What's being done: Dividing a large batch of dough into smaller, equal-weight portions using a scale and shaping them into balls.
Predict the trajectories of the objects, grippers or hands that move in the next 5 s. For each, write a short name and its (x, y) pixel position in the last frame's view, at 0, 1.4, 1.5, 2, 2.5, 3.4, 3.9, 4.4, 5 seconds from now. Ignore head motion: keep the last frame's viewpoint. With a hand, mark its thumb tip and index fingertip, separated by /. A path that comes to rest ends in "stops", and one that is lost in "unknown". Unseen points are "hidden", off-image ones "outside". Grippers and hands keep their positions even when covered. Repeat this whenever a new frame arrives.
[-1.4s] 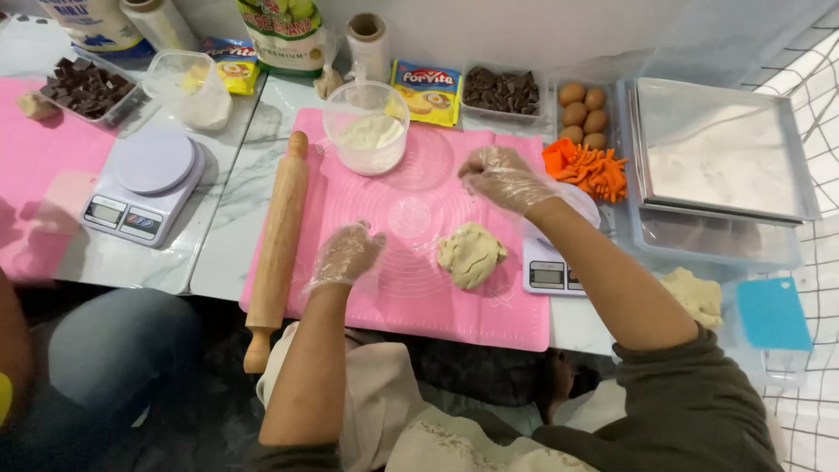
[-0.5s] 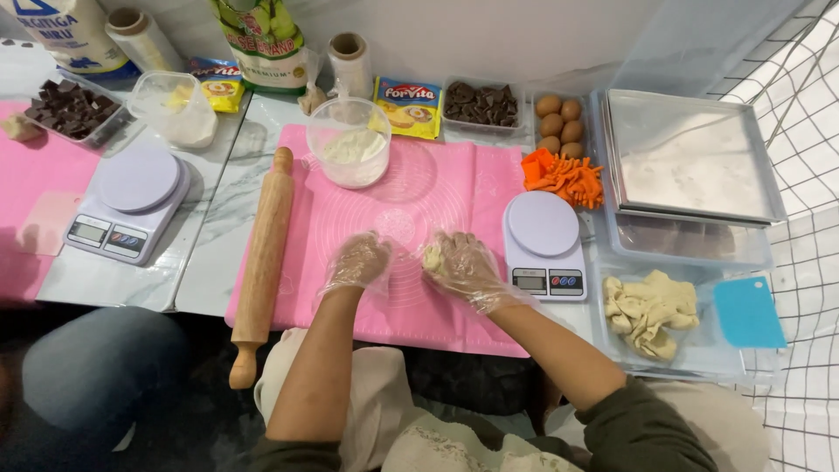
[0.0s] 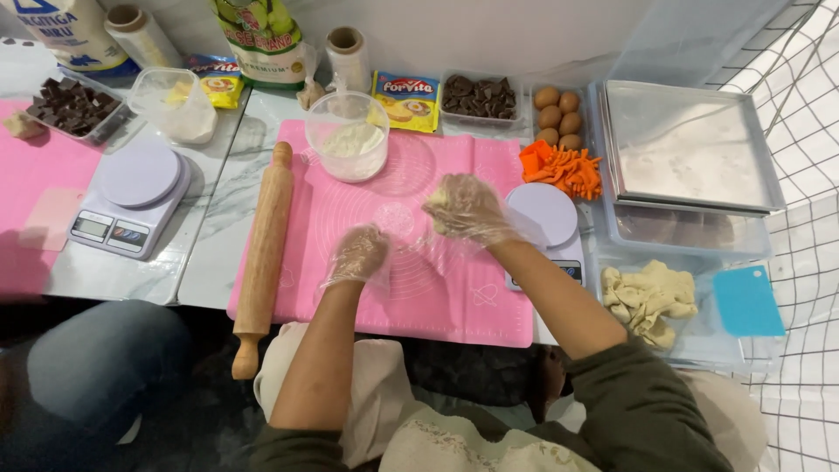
large dough lump: (452, 206) (436, 219) (434, 220) (431, 253) (452, 202) (446, 265) (442, 266) (442, 252) (445, 269)
left hand: (384, 238)/(380, 244) (426, 191)/(424, 210) (424, 188)/(421, 207) (435, 242)/(410, 198) (446, 199)/(452, 185) (441, 241)/(431, 233) (435, 225)/(428, 231) (435, 264)/(426, 249) (458, 292)/(439, 259)
right hand: (431, 210)/(451, 197) (430, 187)/(442, 210) (430, 184)/(444, 206) (439, 278)/(440, 259) (443, 203)/(446, 196) (435, 242)/(441, 222) (432, 223)/(435, 206) (448, 258)/(452, 243) (442, 243)/(444, 236)

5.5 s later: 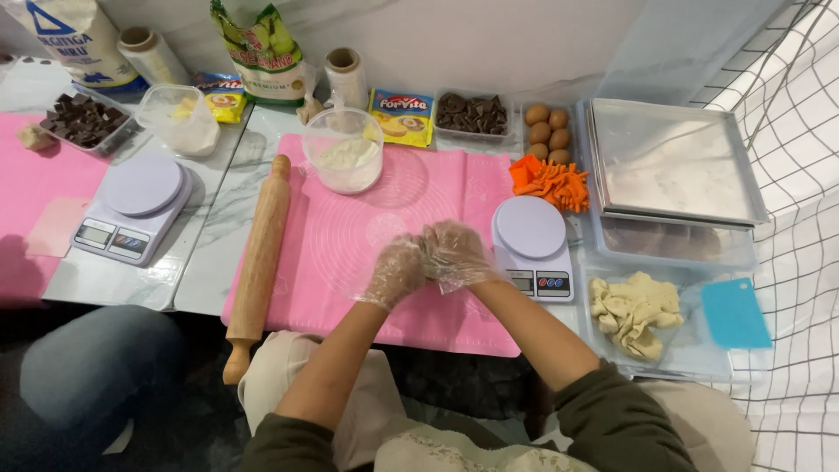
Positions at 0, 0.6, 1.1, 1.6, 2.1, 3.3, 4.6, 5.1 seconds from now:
large dough lump: (427, 257) (425, 256) (421, 236) (432, 264) (427, 281) (424, 242) stops
blue dough scraper: (735, 313) (735, 313) (735, 313) (735, 313) (735, 313) (735, 313) (735, 313) (719, 298)
left hand: (426, 275)/(422, 251) (431, 254)/(418, 244) (414, 210)/(410, 232) (429, 255)/(423, 259) (428, 312)/(419, 259) (420, 230)/(415, 227) (418, 235)/(408, 229) (438, 256)/(415, 212)
right hand: (439, 203)/(444, 228) (433, 246)/(431, 233) (420, 204)/(429, 223) (436, 247)/(443, 249) (431, 311)/(429, 262) (433, 225)/(429, 237) (740, 261)/(739, 277) (738, 309)/(745, 314)

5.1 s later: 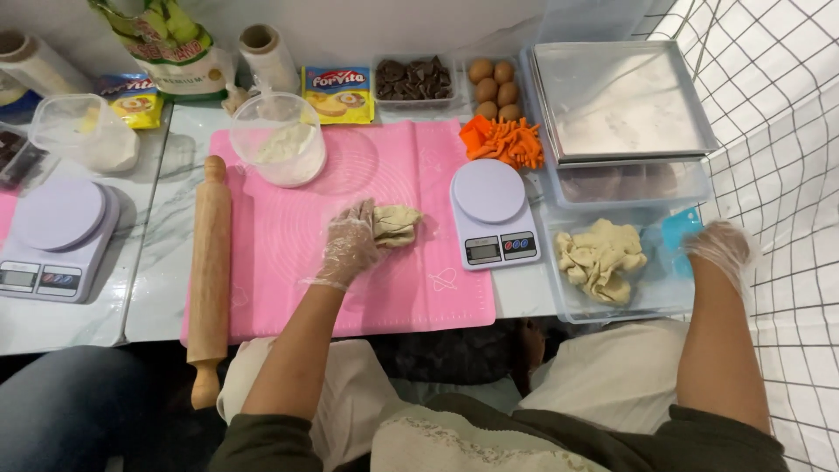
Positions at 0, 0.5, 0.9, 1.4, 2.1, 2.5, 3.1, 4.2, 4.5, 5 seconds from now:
large dough lump: (388, 224) (380, 219) (369, 224) (369, 223) (370, 226) (371, 226) (357, 232) (369, 226) stops
blue dough scraper: (682, 236) (689, 218) (525, 299) (516, 289) (547, 210) (539, 194) (430, 196) (394, 203) (380, 204) (369, 204)
left hand: (401, 240)/(370, 197) (395, 231)/(367, 212) (380, 240)/(358, 214) (381, 239)/(359, 213) (384, 243)/(360, 202) (395, 242)/(376, 195) (442, 265)/(434, 260) (379, 245)/(366, 209) (378, 239)/(368, 211) (376, 238)/(368, 211)
right hand: (701, 243)/(709, 246) (722, 214)/(735, 227) (539, 268)/(531, 272) (519, 267)/(521, 258) (551, 198)/(544, 191) (536, 197)/(546, 185) (419, 189)/(446, 181) (384, 201)/(399, 168) (378, 199)/(391, 172) (379, 201)/(382, 180)

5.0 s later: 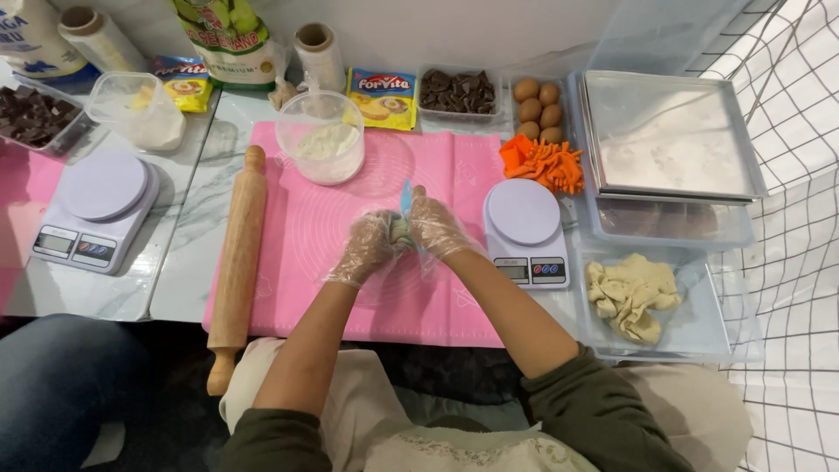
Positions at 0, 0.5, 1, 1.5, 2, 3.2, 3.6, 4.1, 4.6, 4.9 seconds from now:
blue dough scraper: (406, 214) (393, 212) (384, 212) (388, 218) (444, 194) stops
small dough ball: hidden hidden hidden hidden hidden (449, 243) (534, 207) stops
right hand: (416, 211)/(419, 190) (395, 188)/(402, 212) (380, 203)/(388, 229) (385, 196)/(393, 230) (445, 188)/(460, 168) (440, 249)/(436, 235) (524, 223)/(526, 196) (573, 200)/(591, 172) (583, 218)/(597, 196) (528, 233)/(547, 191)

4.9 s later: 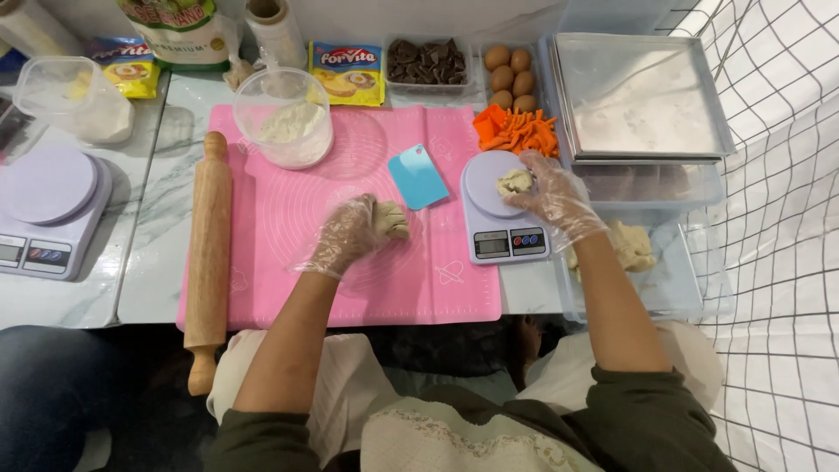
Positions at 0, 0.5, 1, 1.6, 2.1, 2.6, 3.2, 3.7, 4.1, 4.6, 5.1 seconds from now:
large dough lump: (383, 220) (332, 210) (321, 218) stops
blue dough scraper: (418, 177) (418, 177) (407, 172) (432, 175) (424, 218) (414, 219) (432, 223) (423, 272) stops
small dough ball: (514, 184) (464, 195) (411, 222) (405, 225) (408, 227) (408, 226) (407, 230) (391, 207) (424, 230) (460, 202) (501, 181)
left hand: (385, 237)/(373, 206) (351, 229)/(319, 196) (390, 240)/(385, 207) (408, 237)/(402, 215) (406, 240)/(406, 215) (413, 241)/(412, 218) (416, 243)/(409, 221) (403, 216)/(391, 202) (420, 242)/(416, 220) (425, 227)/(409, 190) (329, 234)/(303, 196)
right hand: (506, 205)/(523, 160) (454, 214)/(453, 183) (417, 191)/(433, 168) (431, 189)/(446, 165) (425, 242)/(430, 210) (426, 237)/(434, 205) (424, 231)/(442, 207) (416, 291)/(413, 258) (419, 249)/(419, 214) (455, 207)/(456, 192) (490, 181)/(495, 163)

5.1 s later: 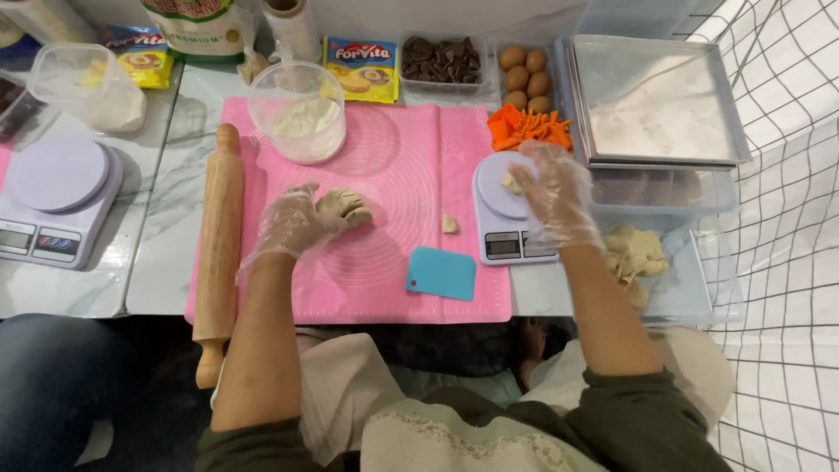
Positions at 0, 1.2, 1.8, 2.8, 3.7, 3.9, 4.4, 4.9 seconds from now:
large dough lump: (341, 208) (346, 208) (343, 210) (376, 218) (388, 227) (387, 234) (397, 240) (394, 248)
blue dough scraper: (440, 274) (440, 274) (440, 274) (440, 274) (437, 268) (457, 248) (418, 220) (406, 229)
small dough ball: (514, 181) (514, 181) (517, 181) (414, 146) stops
left hand: (344, 228)/(318, 189) (350, 234)/(329, 211) (351, 229)/(330, 207) (378, 224)/(362, 214) (387, 238)/(377, 219) (379, 235)/(373, 218) (396, 252)/(389, 231) (407, 264)/(391, 245)
right hand: (507, 180)/(513, 162) (442, 240)/(439, 233) (507, 187)/(529, 168) (546, 180)/(535, 175) (439, 298)/(434, 259) (460, 256)/(455, 251) (414, 227)/(428, 192) (402, 235)/(409, 223)

